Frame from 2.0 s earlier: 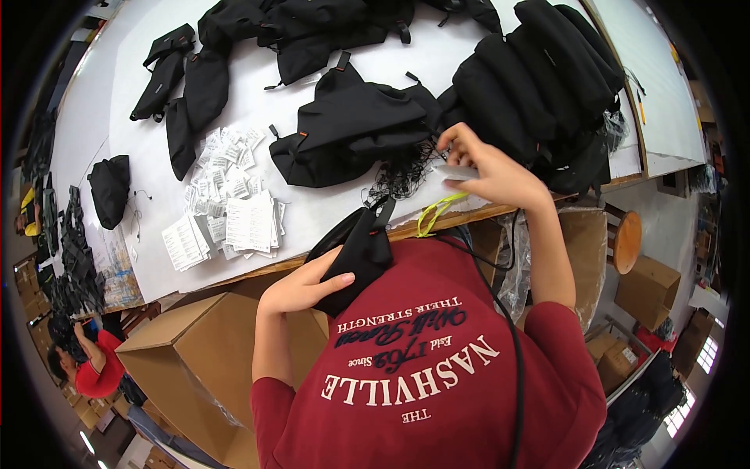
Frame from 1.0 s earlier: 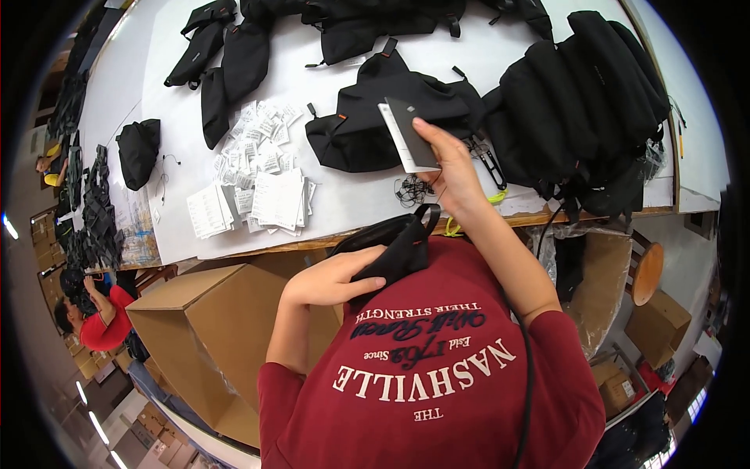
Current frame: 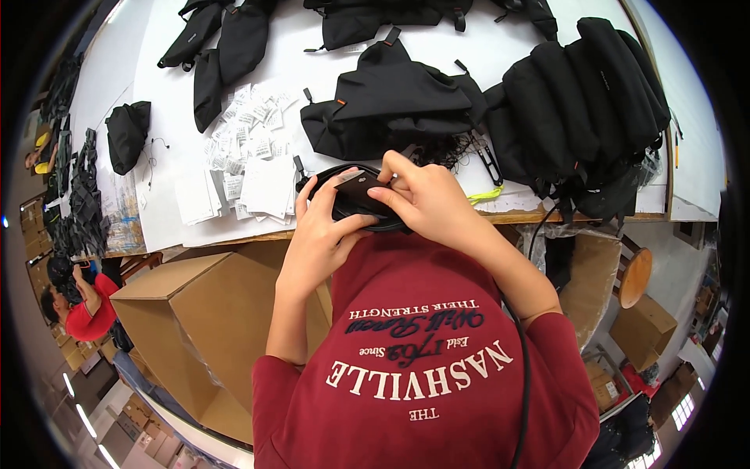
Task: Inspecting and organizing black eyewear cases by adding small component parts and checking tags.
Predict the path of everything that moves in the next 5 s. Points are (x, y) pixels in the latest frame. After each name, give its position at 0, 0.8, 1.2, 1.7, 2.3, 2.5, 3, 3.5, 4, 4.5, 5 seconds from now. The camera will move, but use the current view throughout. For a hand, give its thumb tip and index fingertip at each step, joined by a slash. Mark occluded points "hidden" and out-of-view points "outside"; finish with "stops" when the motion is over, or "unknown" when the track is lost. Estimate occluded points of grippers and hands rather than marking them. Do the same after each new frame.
black zippered eyewear case: (357, 205) (352, 210) (346, 206) (378, 174) (352, 139) (360, 147) (395, 178) (399, 207) (372, 178) (352, 145) (383, 131)
left hand: (361, 234)/(369, 222) (265, 125)/(257, 118) (277, 105)/(266, 101) (353, 154)/(344, 132) (331, 135)/(331, 112) (345, 143)/(337, 119) (401, 169)/(398, 149) (369, 157)/(400, 140) (354, 91)/(368, 98) (298, 73)/(322, 64) (310, 112)/(334, 102)
right hand: (375, 195)/(391, 184) (386, 235)/(396, 217) (389, 234)/(400, 221) (405, 202)/(421, 195) (422, 171)/(424, 172) (435, 163)/(438, 167) (445, 123)/(449, 115) (433, 158)/(436, 151) (402, 219)/(401, 210) (406, 223)/(401, 209) (415, 209)/(388, 188)

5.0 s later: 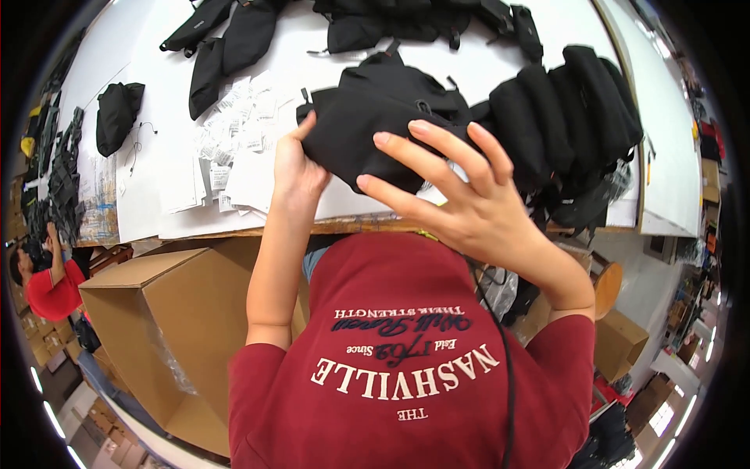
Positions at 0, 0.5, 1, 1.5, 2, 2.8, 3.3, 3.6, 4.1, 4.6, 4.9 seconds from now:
black zippered eyewear case: (373, 138) (405, 150) (418, 157) (484, 107) (612, 85) (619, 91) stops
black and white hang tag: (251, 179) (251, 179) (251, 179) (251, 179) (251, 179) (265, 177) (253, 171) (294, 177) (349, 212) (360, 211) (359, 206)
left hand: (307, 113)/(331, 106) (325, 171)/(312, 107) (368, 162)/(354, 129) (320, 154)/(306, 111) (287, 174)/(244, 143) (287, 185)/(234, 166) (288, 182)/(234, 157) (318, 207)/(274, 161) (352, 216)/(343, 201) (357, 214)/(350, 199) (357, 214)/(351, 200)
right hand: (411, 201)/(390, 178) (451, 153)/(458, 118) (490, 146)/(463, 125) (573, 137)/(560, 116) (633, 119)/(635, 111) (388, 184)/(394, 178) (381, 178)/(387, 175) (408, 163)/(409, 163) (375, 192)/(374, 180) (377, 193)/(376, 182) (375, 202)/(385, 182)

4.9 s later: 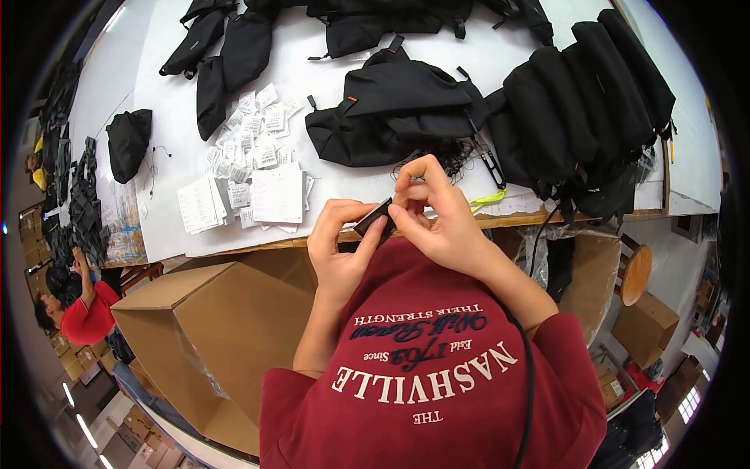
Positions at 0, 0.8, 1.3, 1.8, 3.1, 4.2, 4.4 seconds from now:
black and white hang tag: (375, 220) (372, 223) (382, 244) (391, 200) (466, 169) hidden hidden
black zippered eyewear case: (405, 90) (405, 90) (405, 90) (405, 90) (409, 95) (424, 123) (423, 119)
thin black tag string: (393, 202) (387, 207) (384, 228) (381, 208) (459, 167) (417, 189) (412, 183)
left hand: (378, 220)/(370, 207) (374, 223)/(370, 209) (369, 226)/(377, 227) (364, 195)/(369, 198) (351, 127)/(335, 119) (394, 186)/(394, 177) (390, 178)/(390, 174)
right hand: (395, 209)/(403, 188) (390, 211)/(399, 195) (395, 233)/(398, 225) (398, 222)/(406, 221) (464, 168)/(459, 168) (413, 197)/(413, 186) (417, 191)/(416, 185)

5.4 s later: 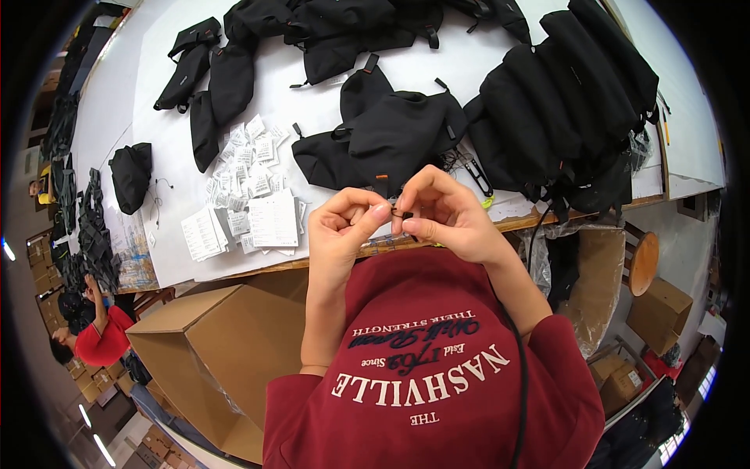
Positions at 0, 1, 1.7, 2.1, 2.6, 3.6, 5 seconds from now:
black and white hang tag: hidden hidden (418, 274) (398, 256) (452, 265) hidden hidden
black zippered eyewear case: (398, 135) (401, 135) (403, 143) (396, 149) (413, 162) (405, 251) (405, 262)
thin black tag string: (394, 211) (395, 223) (387, 245) (386, 240) hidden hidden hidden
left hand: (383, 208)/(382, 203) (389, 219)/(387, 216) (385, 245)/(388, 228) (374, 241)/(377, 232) (425, 285)/(424, 284) (370, 245)/(368, 246) (378, 291)/(397, 270)
right hand: (406, 224)/(407, 207) (402, 229)/(403, 194) (393, 260)/(368, 218) (401, 244)/(379, 223) (438, 177)/(429, 193) (418, 253)/(438, 250) (405, 226)/(419, 221)

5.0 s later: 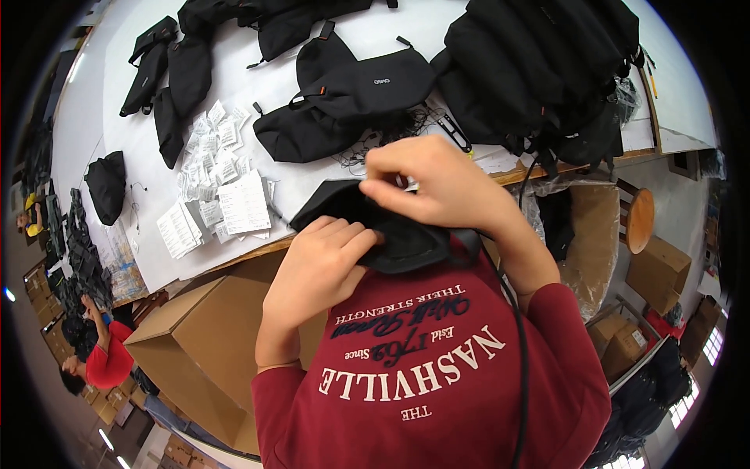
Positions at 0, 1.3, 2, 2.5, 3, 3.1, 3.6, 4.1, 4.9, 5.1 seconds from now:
black and white hang tag: hidden (446, 127) (456, 108) (449, 113) (389, 156) (374, 208) (352, 217) hidden hidden hidden
black zippered eyewear case: (377, 229) (300, 208) (375, 240) (377, 239) (384, 233) (384, 228) (371, 226) (363, 222) (321, 183) (296, 174)
thin black tag string: hidden hidden (454, 170) (433, 175) hidden hidden hidden hidden hidden hidden
small white packet: hidden hidden hidden hidden hidden hidden hidden hidden (321, 184) (304, 175)
left hand: (355, 264)/(372, 239) (287, 226)/(286, 217) (363, 265)/(364, 250) (364, 261)/(363, 245) (359, 252)/(350, 240) (364, 248)/(357, 234) (358, 249)/(366, 234) (295, 178)/(295, 175) (286, 190)/(256, 166) (272, 223)/(280, 179)
right hand: (371, 189)/(387, 183) (443, 148)/(436, 121) (464, 88)/(451, 115) (465, 96)/(436, 111) (402, 153)/(435, 172) (381, 194)/(403, 196) (373, 201)/(376, 201) (398, 248)/(410, 217) (368, 206)/(371, 193) (344, 211)/(348, 195)

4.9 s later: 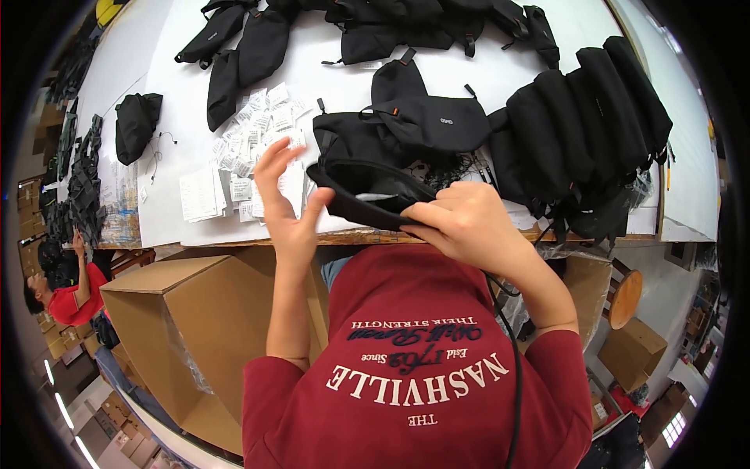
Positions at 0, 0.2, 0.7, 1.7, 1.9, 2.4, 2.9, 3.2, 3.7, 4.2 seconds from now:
black zippered eyewear case: (375, 196) (355, 180) (335, 187) (386, 230) (394, 235) (382, 222) (343, 193) (346, 175) (399, 186) (401, 230)
small white packet: (375, 197) (362, 184) hidden hidden hidden hidden hidden hidden hidden hidden
left hand: (343, 192)/(318, 160) (317, 218)/(328, 179) (300, 195)/(326, 170) (380, 208)/(388, 187) (374, 210)/(388, 175) (363, 164)/(377, 161) (311, 123)/(318, 137) (295, 125)/(312, 123) (308, 182)/(318, 160) (361, 252)/(361, 219)
right hand: (411, 230)/(418, 219) (394, 227)/(403, 215) (381, 227)/(372, 188) (425, 183)/(437, 178) (423, 193)/(432, 186) (405, 204)/(411, 194) (391, 267)/(388, 258) (411, 221)/(408, 204) (432, 214)/(431, 180) (449, 235)/(447, 211)

